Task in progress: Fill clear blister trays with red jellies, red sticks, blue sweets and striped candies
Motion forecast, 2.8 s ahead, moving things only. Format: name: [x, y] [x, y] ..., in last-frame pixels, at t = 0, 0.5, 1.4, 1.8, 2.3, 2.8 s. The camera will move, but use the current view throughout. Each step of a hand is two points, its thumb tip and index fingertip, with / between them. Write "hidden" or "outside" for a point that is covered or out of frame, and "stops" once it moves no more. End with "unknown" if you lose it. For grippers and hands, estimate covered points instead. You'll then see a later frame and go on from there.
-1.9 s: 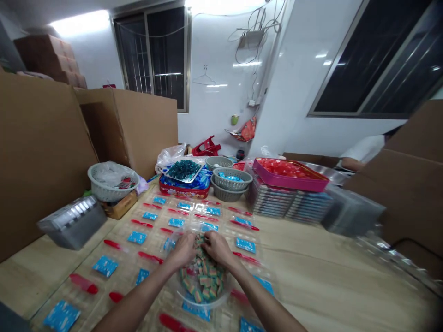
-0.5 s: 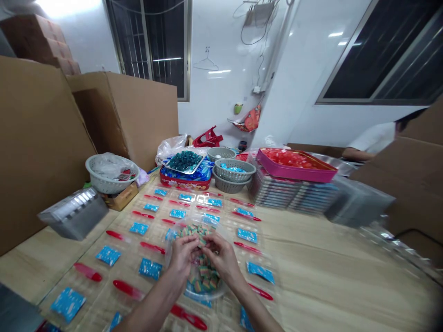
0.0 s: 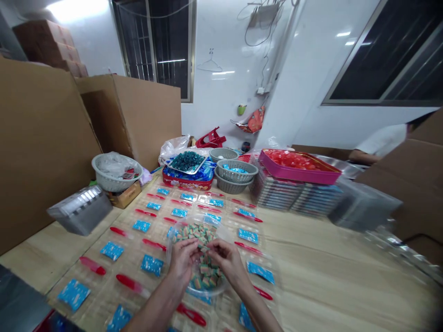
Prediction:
left hand: [201, 243]/[198, 239] [207, 251]/[205, 245] [195, 250]/[193, 244] [202, 252]/[199, 250] [206, 260]/[204, 254] [203, 262]/[205, 252]
right hand: [206, 252]/[206, 250] [207, 251]/[209, 249] [212, 247]/[210, 250] [212, 256]/[209, 260] [210, 255]/[208, 258] [209, 258]/[205, 257]

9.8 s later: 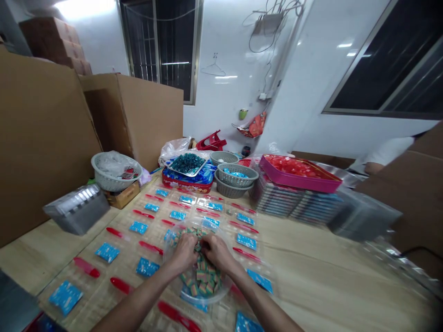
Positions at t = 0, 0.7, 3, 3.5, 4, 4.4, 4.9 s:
green and orange striped candy: hidden hidden hidden [194, 253] [195, 253] [235, 223] [230, 227]
left hand: [193, 254]/[197, 248] [190, 250]/[195, 250] [189, 264]/[196, 260] [188, 265]/[195, 255] [195, 265]/[197, 249] [199, 262]/[196, 249] [199, 266]/[195, 254]
right hand: [208, 250]/[202, 249] [200, 251]/[195, 248] [201, 261]/[196, 261] [202, 263]/[196, 261] [201, 264]/[194, 261] [236, 228]/[239, 227] [235, 233]/[231, 233]

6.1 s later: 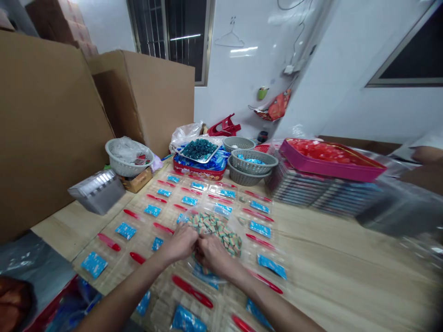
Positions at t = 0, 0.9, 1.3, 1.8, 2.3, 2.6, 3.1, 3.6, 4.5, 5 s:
left hand: [191, 241]/[195, 244] [205, 234]/[201, 232] [202, 238]/[203, 235] [206, 233]/[204, 230] [206, 235]/[204, 232] [206, 238]/[206, 235] [199, 230]/[197, 228] [189, 222]/[187, 221] [202, 241]/[204, 238] [208, 234]/[203, 229]
right hand: [200, 253]/[198, 252] [207, 237]/[210, 235] [211, 241]/[208, 242] [210, 233]/[212, 232] [210, 235]/[209, 233] [211, 238]/[208, 237] [211, 249]/[208, 250] [196, 239]/[191, 240] [209, 241]/[208, 238] [207, 236]/[209, 229]

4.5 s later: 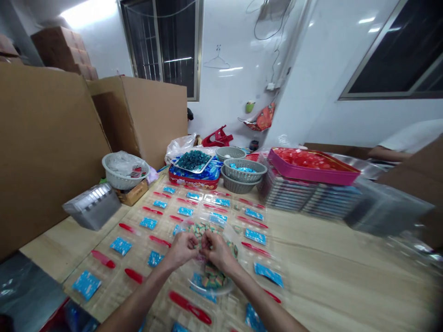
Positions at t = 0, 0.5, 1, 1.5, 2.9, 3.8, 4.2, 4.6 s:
green and orange striped candy: [200, 242] [202, 241] [209, 242] [247, 237] hidden hidden hidden hidden
left hand: [198, 252]/[200, 249] [203, 244]/[198, 239] [212, 248]/[204, 241] [209, 254]/[201, 248] [202, 250]/[195, 248] [198, 245]/[201, 244] [199, 255]/[201, 248] [198, 256]/[201, 254]
right hand: [205, 252]/[204, 248] [202, 247]/[205, 239] [209, 245]/[211, 243] [245, 246]/[247, 242] [252, 267]/[245, 269] [228, 251]/[222, 248] [217, 260]/[210, 254] [217, 255]/[210, 250]

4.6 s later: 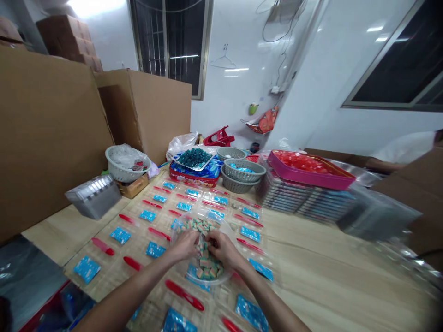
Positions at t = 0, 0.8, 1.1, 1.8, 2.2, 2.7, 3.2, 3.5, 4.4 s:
left hand: [194, 248]/[197, 246] [185, 234]/[191, 234] [183, 235]/[188, 236] [184, 234]/[188, 234] [189, 235]/[195, 234] [190, 243]/[195, 239] [192, 242]/[197, 239] [191, 242]/[197, 240] [202, 255]/[205, 237]
right hand: [213, 248]/[206, 243] [205, 242]/[198, 240] [205, 244]/[196, 241] [202, 251]/[195, 247] [204, 238]/[197, 236] [206, 240]/[201, 236] [204, 240]/[200, 238] [205, 240]/[201, 239] [207, 251]/[202, 253]

